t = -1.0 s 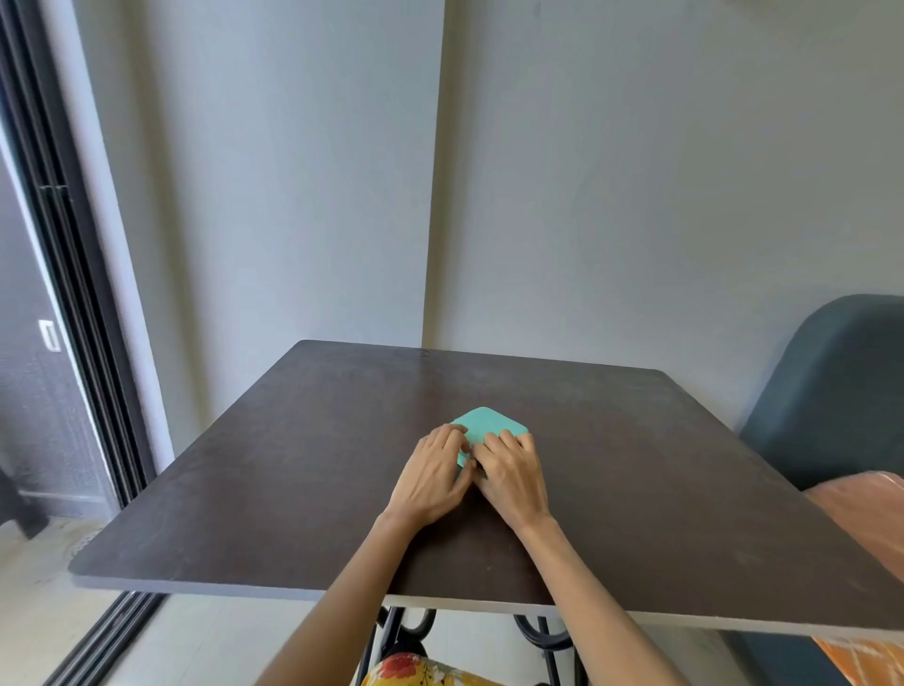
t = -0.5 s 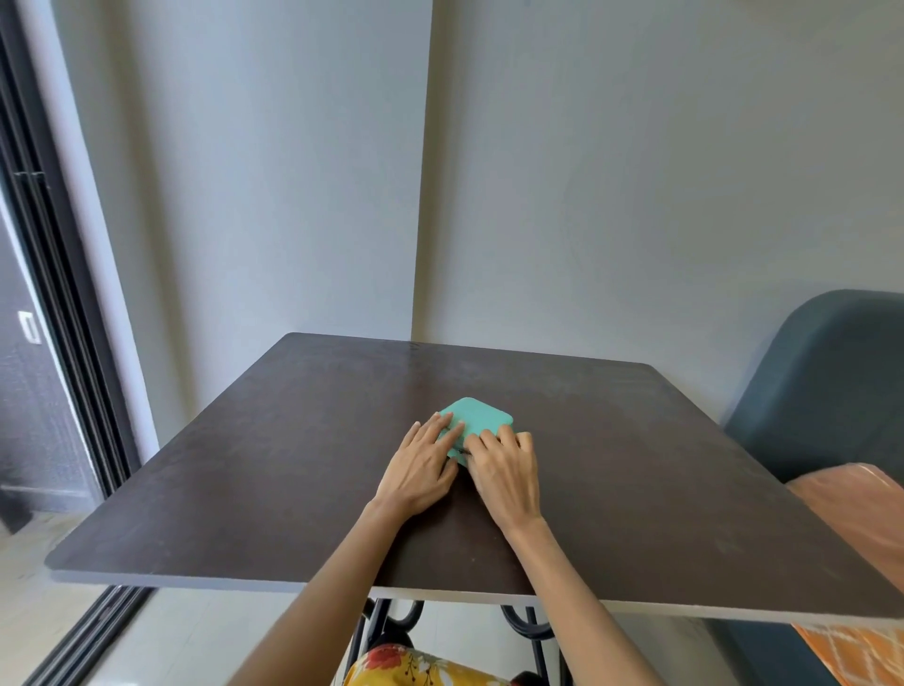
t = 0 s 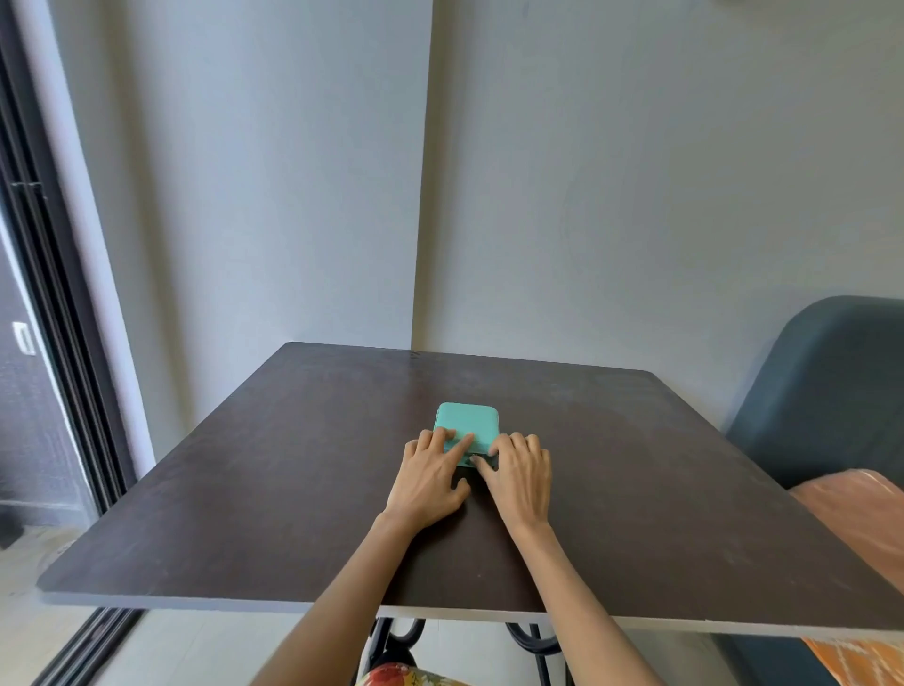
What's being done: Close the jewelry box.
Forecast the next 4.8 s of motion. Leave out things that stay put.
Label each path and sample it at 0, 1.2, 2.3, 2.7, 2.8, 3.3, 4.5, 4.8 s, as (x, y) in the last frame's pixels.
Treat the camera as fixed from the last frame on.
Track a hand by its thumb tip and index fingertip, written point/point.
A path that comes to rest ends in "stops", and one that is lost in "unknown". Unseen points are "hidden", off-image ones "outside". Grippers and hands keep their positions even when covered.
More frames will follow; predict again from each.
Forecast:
teal square jewelry box: (466, 430) (467, 429) (478, 427) (493, 431) (488, 422) (493, 416) (481, 427) (455, 411)
left hand: (466, 476)/(470, 430) (458, 462)/(473, 428) (484, 440)/(459, 431) (489, 438)/(487, 417) (478, 428)/(484, 414) (518, 425)/(491, 399) (463, 413)/(443, 407) (442, 418)/(425, 394)
right hand: (470, 474)/(491, 465) (466, 461)/(486, 465) (492, 469)/(500, 472) (534, 444)/(542, 449) (530, 443)/(538, 447) (523, 445)/(531, 445) (505, 423)/(510, 430) (482, 406)/(481, 410)

